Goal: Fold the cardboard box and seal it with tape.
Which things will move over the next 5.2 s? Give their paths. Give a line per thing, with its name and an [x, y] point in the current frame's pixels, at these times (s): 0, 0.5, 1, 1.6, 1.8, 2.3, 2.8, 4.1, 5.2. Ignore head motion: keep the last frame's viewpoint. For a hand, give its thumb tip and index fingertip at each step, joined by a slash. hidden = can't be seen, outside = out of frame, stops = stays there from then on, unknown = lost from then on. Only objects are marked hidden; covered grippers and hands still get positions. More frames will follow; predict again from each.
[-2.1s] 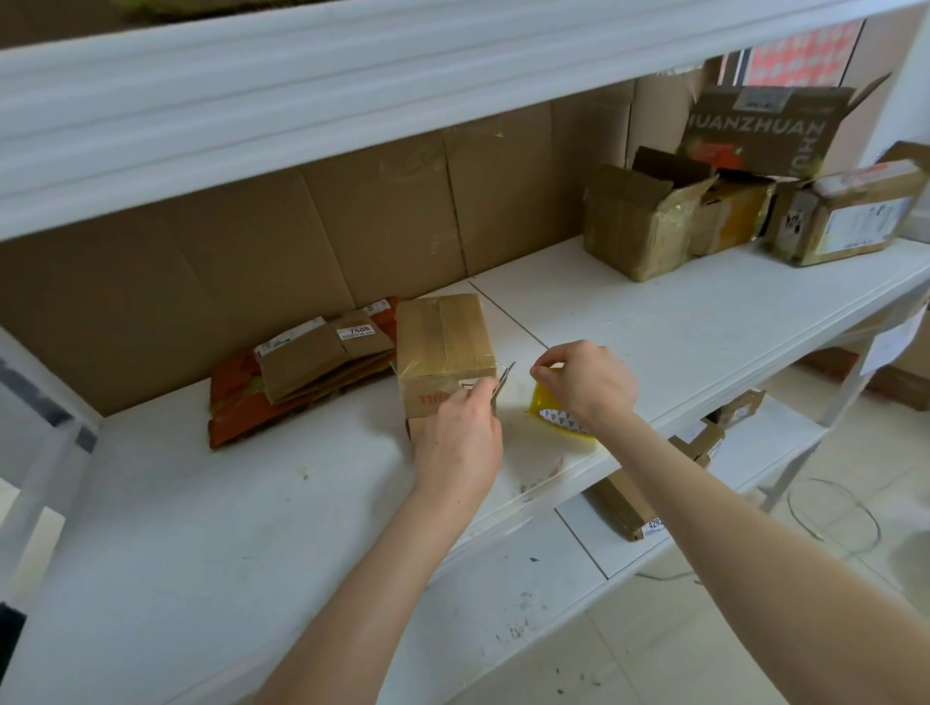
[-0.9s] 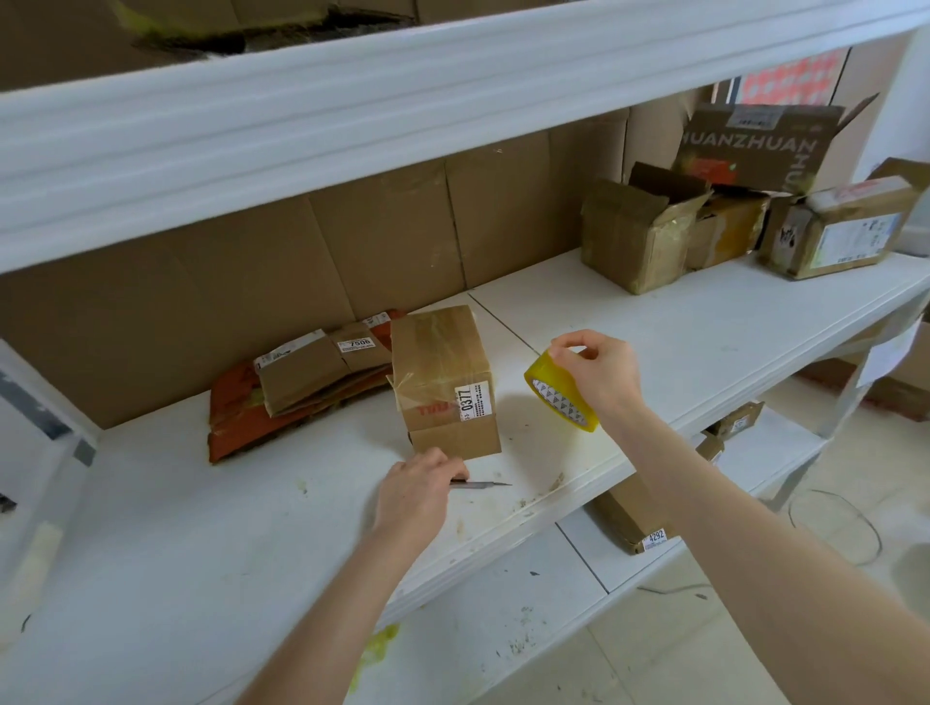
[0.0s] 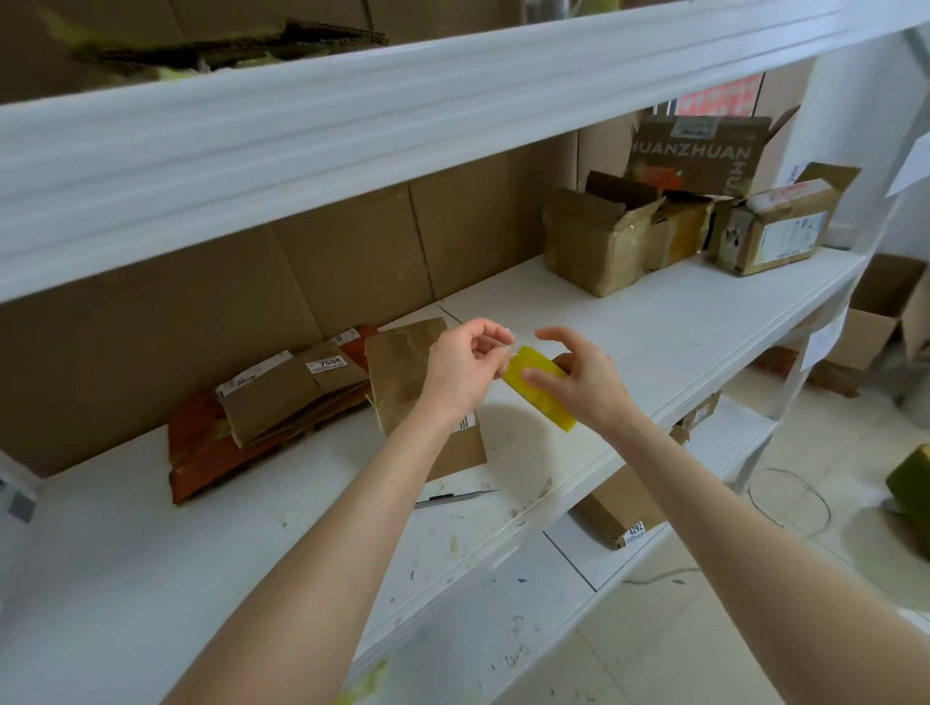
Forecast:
cardboard box with red print and 0377 label: [416, 395] [416, 395] [416, 395] [421, 395] [425, 395] [426, 400] [422, 399] [548, 255] [717, 265]
yellow tape roll: [539, 387] [539, 383] [577, 398] [561, 403] stops
left hand: [504, 350]/[513, 344] [513, 354]/[506, 358] [374, 426]/[367, 393] [387, 402]/[372, 379] [370, 406]/[373, 380] [366, 385]/[364, 363] [374, 400]/[364, 373] [495, 302]/[497, 247] [739, 279]/[717, 254]
right hand: [522, 368]/[535, 331] [517, 368]/[522, 341] [503, 377]/[508, 353] [448, 391]/[461, 350] [476, 387]/[467, 353] [473, 382]/[465, 366] [485, 390]/[466, 372] [572, 254]/[584, 247] [780, 268]/[773, 258]

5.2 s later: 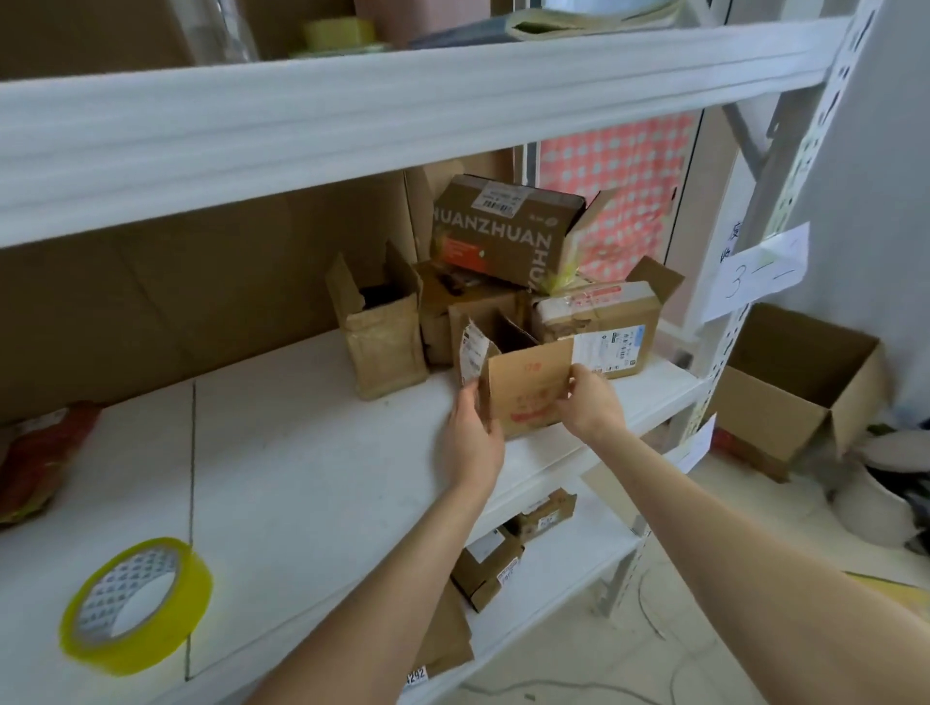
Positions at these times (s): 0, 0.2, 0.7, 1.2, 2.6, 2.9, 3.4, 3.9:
left hand: [493, 414]/[474, 375] [514, 402]/[486, 367] [463, 439]/[452, 394] [207, 539]/[204, 482] outside outside outside outside
right hand: [559, 400]/[562, 380] [546, 395]/[561, 362] [520, 418]/[530, 395] [275, 513]/[277, 461] outside outside outside outside

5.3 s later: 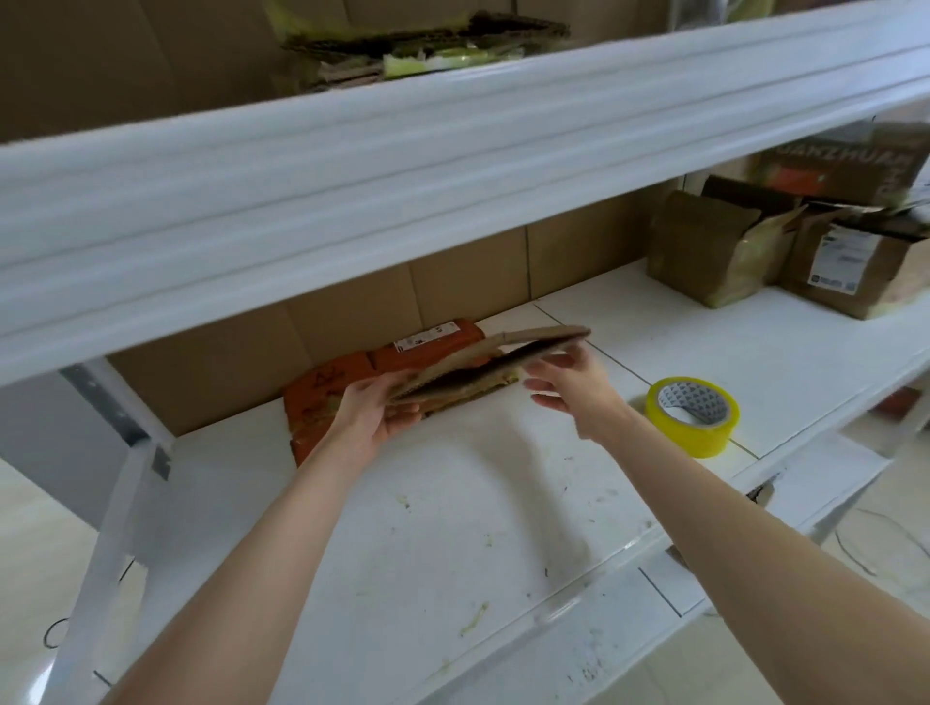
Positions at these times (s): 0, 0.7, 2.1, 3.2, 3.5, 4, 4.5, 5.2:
cardboard box with 7506 label: [487, 365] [491, 434] [502, 441] [512, 428] stops
yellow tape roll: [690, 416] [690, 416] [690, 416] [693, 407] [611, 365] [540, 357] [512, 348] [528, 358]
left hand: [404, 376]/[419, 376] [486, 448]/[424, 380] [466, 388]/[475, 378] [518, 415]/[509, 363] [517, 418]/[508, 365] [488, 341]/[489, 351] [446, 355]/[453, 374] [435, 393]/[441, 414]
right hand: [520, 361]/[536, 346] [514, 452]/[544, 380] [528, 387]/[518, 369] [673, 443]/[675, 400] [622, 329]/[607, 319] [490, 304]/[509, 311] [520, 355]/[533, 305] [493, 342]/[496, 302]

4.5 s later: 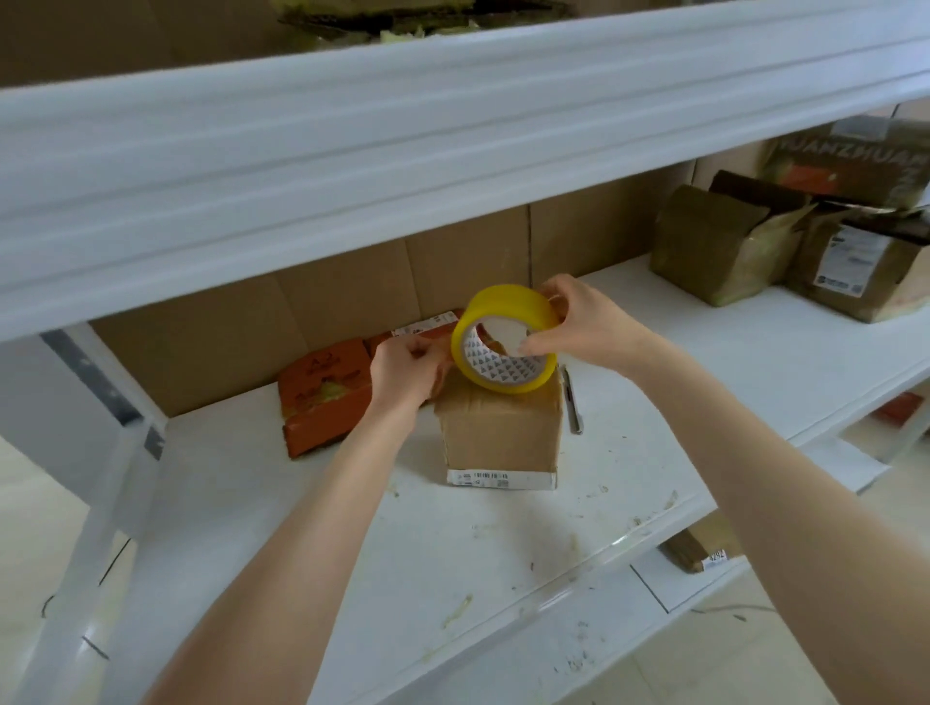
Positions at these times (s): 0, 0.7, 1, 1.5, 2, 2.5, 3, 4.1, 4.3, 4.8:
cardboard box with 7506 label: [500, 424] [500, 424] [500, 424] [513, 428] [514, 424] [522, 414] [506, 414] [442, 407] stops
yellow tape roll: [506, 339] [519, 351] [521, 352] [540, 343] [611, 356] [622, 392] [615, 402] [523, 392] stops
slim metal utility knife: [571, 401] [571, 401] [571, 401] [571, 401] [571, 401] [571, 401] [571, 401] [571, 401] [579, 397] [545, 314]
left hand: [439, 344]/[445, 363] [427, 382]/[433, 403] [423, 367]/[416, 348] [501, 407]/[483, 349] [491, 407]/[479, 349] [504, 413]/[501, 356] [553, 411]/[529, 349] [470, 395]/[465, 345] [464, 394]/[454, 343] [457, 399]/[454, 348]
right hand: [513, 346]/[530, 296] [485, 332]/[491, 291] [483, 330]/[491, 282] [538, 328]/[533, 288] [597, 339]/[576, 310] [616, 370]/[609, 343] [592, 350]/[588, 352] [545, 354]/[539, 361] [579, 411]/[591, 402] [558, 333]/[544, 342]

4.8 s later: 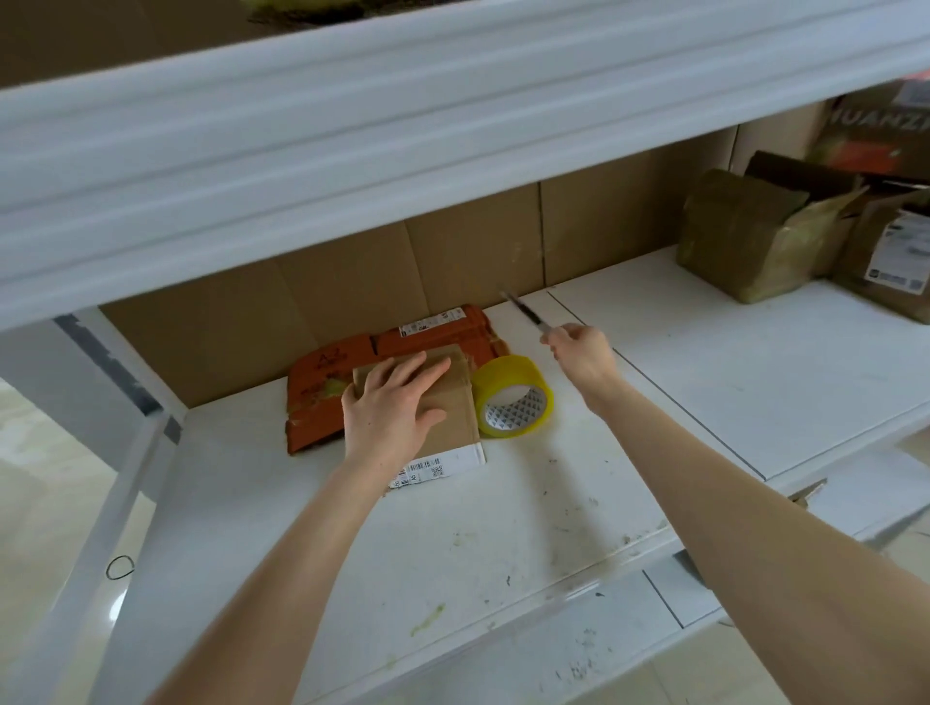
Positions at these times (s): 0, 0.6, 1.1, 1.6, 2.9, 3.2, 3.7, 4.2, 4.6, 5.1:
cardboard box with 7506 label: [421, 414] [469, 403] [465, 396] [465, 396] [465, 396] [465, 396] [465, 396] [465, 396] [470, 393] [524, 393]
yellow tape roll: [511, 397] [511, 397] [511, 397] [562, 414] [593, 423] [590, 421] [594, 434] [590, 414] [572, 398] [589, 394]
slim metal utility knife: [532, 317] [584, 321] [539, 325] [524, 339] [540, 368] [542, 374] [544, 382] [502, 491] [468, 498] [468, 498]
left hand: [442, 403]/[440, 351] [484, 397]/[498, 353] [547, 316]/[530, 364] [512, 355]/[495, 360] [502, 385]/[522, 369] [498, 385]/[515, 382] [501, 398]/[522, 380] [471, 476]/[471, 466] [511, 383]/[501, 347] [529, 395]/[547, 356]
right hand: [553, 335]/[538, 344] [612, 350]/[592, 357] [571, 352]/[551, 328] [543, 374]/[554, 369] [567, 365]/[561, 373] [574, 367]/[560, 379] [579, 375]/[565, 389] [599, 365]/[587, 357] [578, 358]/[574, 340] [596, 353]/[593, 336]

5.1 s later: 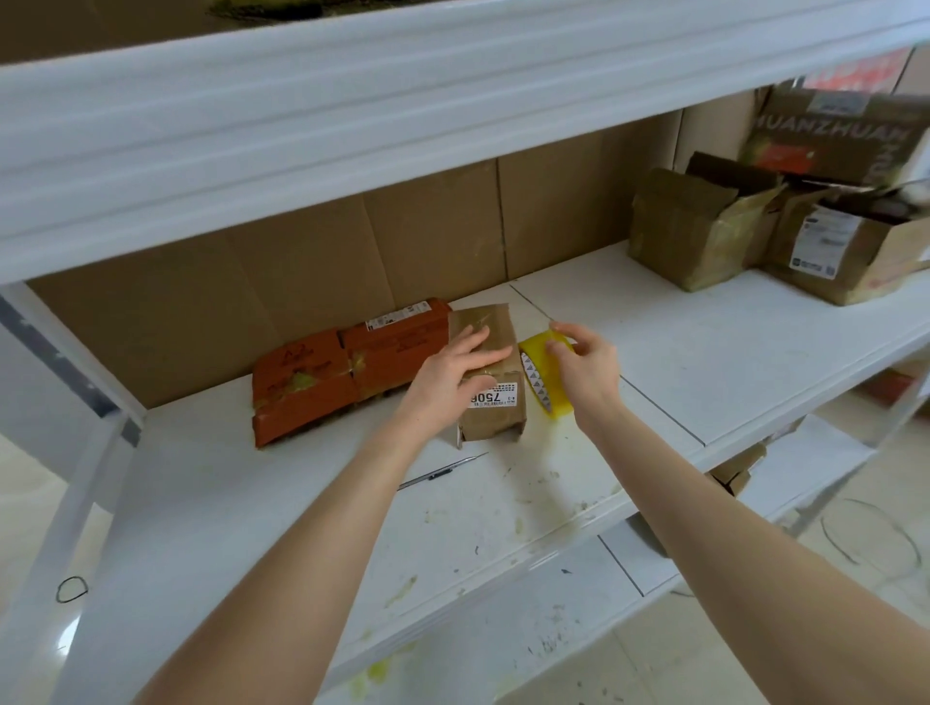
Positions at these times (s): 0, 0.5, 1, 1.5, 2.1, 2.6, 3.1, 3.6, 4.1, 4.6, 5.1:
yellow tape roll: [546, 374] [557, 376] [566, 382] [563, 383] [575, 363] [544, 432] [580, 412] [577, 373] [558, 367] [546, 372] [555, 391]
left hand: [491, 377]/[508, 340] [495, 370]/[508, 338] [496, 388]/[499, 338] [501, 359]/[507, 340] [519, 323]/[497, 290] [489, 357]/[490, 365] [416, 359]/[419, 363] [421, 359]/[422, 359] [434, 356]/[435, 349] [441, 353]/[425, 334] [473, 364]/[493, 337]
right hand: [553, 336]/[549, 320] [564, 334]/[559, 321] [575, 337]/[569, 322] [571, 337]/[563, 322] [580, 332]/[566, 314] [553, 411]/[547, 416] [558, 396]/[570, 396] [563, 360]/[566, 335] [553, 355]/[552, 340] [537, 353]/[536, 342] [549, 380]/[549, 362]

